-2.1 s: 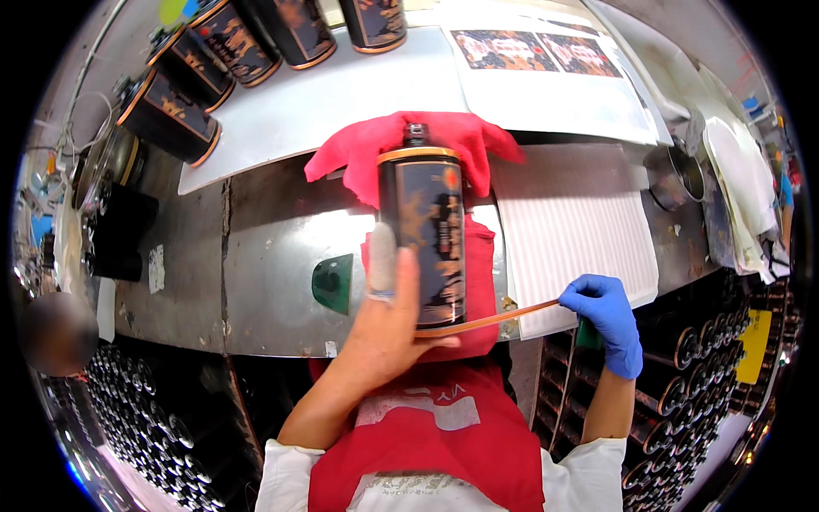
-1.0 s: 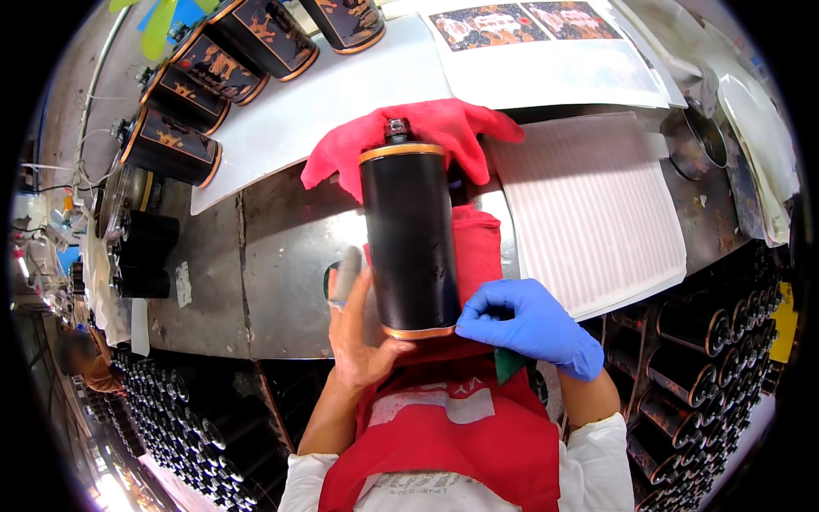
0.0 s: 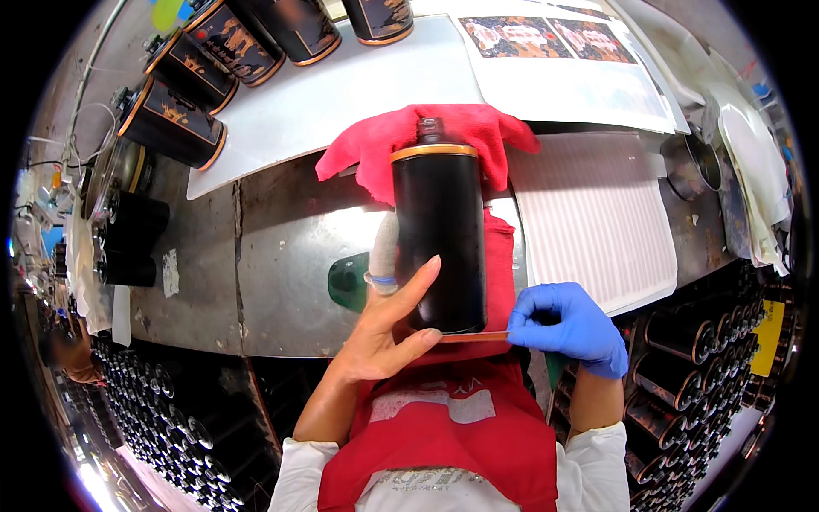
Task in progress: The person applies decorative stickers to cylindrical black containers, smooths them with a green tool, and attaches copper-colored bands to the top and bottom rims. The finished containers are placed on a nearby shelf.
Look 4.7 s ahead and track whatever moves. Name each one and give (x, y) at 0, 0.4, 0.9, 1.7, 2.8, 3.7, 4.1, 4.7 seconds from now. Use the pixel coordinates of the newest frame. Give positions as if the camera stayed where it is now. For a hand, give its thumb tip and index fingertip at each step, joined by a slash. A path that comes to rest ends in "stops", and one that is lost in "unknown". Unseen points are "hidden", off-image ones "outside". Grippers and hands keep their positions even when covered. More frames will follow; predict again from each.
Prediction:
black bottle with decorated label and copper rim: (439, 237) (438, 237) (431, 227) (422, 239) (422, 221) (415, 239) (436, 240) (421, 237)
thin copper band strip: (468, 337) (466, 335) (451, 337) (428, 340) (439, 321) (408, 339) (434, 339) (418, 336)
green squeegee card: (555, 367) (553, 364) (534, 347) (519, 365) (498, 349) (465, 360) (494, 355) (491, 352)
left hand: (435, 331)/(439, 264) (435, 330)/(438, 264) (482, 344)/(482, 271) (456, 340)/(431, 259) (466, 333)/(486, 254) (456, 330)/(388, 242) (460, 317)/(413, 248) (440, 326)/(384, 243)
right hand: (511, 338)/(512, 334) (511, 329)/(511, 327) (491, 314)/(492, 316) (481, 322)/(483, 323) (498, 341)/(510, 310) (466, 366)/(467, 332) (480, 358)/(494, 329) (487, 350)/(502, 323)

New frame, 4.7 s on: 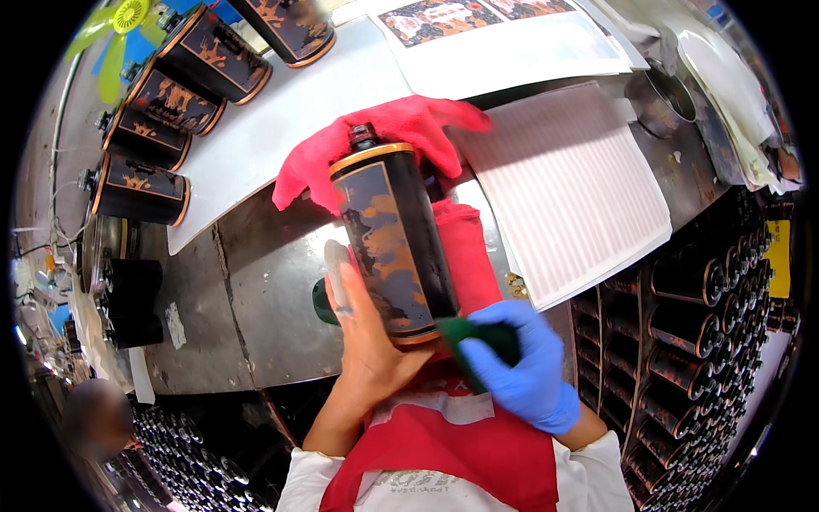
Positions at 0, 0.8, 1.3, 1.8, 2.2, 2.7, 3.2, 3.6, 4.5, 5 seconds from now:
black bottle with decorated label and copper rim: (393, 241) (382, 244) (387, 237) (417, 240) (382, 254) (168, 146) (161, 148) stops
thin copper band strip: (415, 338) (411, 343) (404, 338) (444, 331) (418, 345) (207, 189) (212, 178) stops
green squeegee card: (476, 346) (483, 337) (458, 344) (450, 168) (386, 152) (135, 138) outside (599, 64) (583, 28) (670, 317)
plain black bottle: (133, 278) (133, 278) (133, 278) (133, 278) (133, 278) (133, 278) (138, 287) (158, 314) (408, 244) (405, 238)
ornate decal label: (530, 6) (530, 6) (530, 6) (530, 6) (530, 6) (530, 6) (530, 6) (530, 6) outside (507, 222)
left hand: (427, 326)/(345, 259) (415, 327)/(364, 267) (428, 331)/(360, 261) (439, 328)/(357, 260) (392, 325)/(315, 290) (128, 284)/(105, 287) (114, 275)/(107, 279) (118, 317)/(117, 320) (392, 259)/(324, 193) (383, 267)/(333, 213)
right hand: (472, 344)/(481, 314) (476, 325)/(483, 295) (464, 337)/(470, 307) (405, 126)/(405, 127) (295, 139)/(328, 131) (103, 129)/(113, 109) outside (576, 24)/(589, 22) outside (590, 222)/(554, 185)

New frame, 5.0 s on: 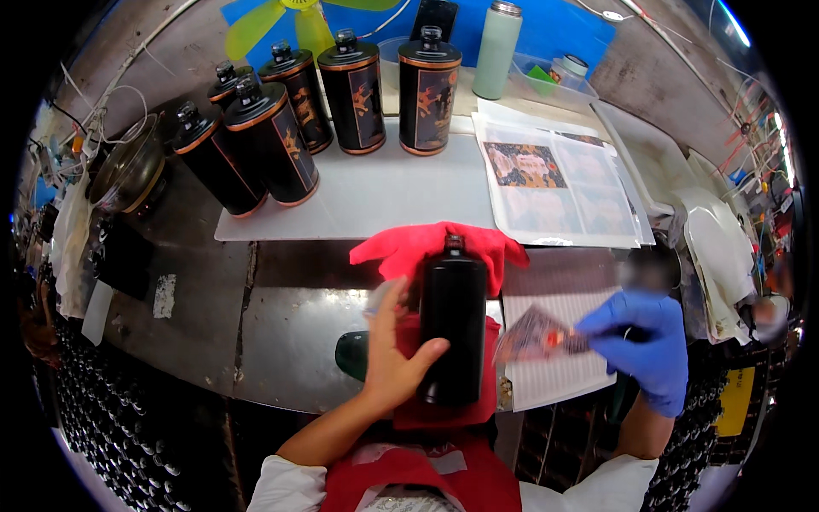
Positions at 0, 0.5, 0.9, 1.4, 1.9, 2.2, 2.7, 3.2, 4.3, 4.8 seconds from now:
green squeegee card: (623, 394) (527, 344) (521, 356) (535, 372) (516, 334) (513, 332) (514, 406) (505, 419) (510, 355) (503, 339)
ornate decal label: (537, 337) (459, 344) (452, 359) (457, 381) (453, 351) (454, 348) (453, 340) (452, 329) (453, 341) (454, 344)
left hand: (438, 342)/(410, 289) (425, 309)/(426, 299) (415, 324)/(417, 323) (415, 341)/(411, 335) (416, 296)/(413, 293) (418, 287)/(418, 288) (417, 373)/(414, 375) (419, 382)/(416, 386) (419, 315)/(414, 309) (425, 290)/(418, 288)
right hand: (591, 344)/(580, 323) (496, 304)/(488, 284) (498, 316)/(498, 305) (504, 326)/(501, 321) (489, 287)/(487, 289) (487, 283)/(487, 287) (485, 366)/(486, 366) (480, 384)/(485, 385) (489, 307)/(488, 306) (486, 287)/(486, 289)

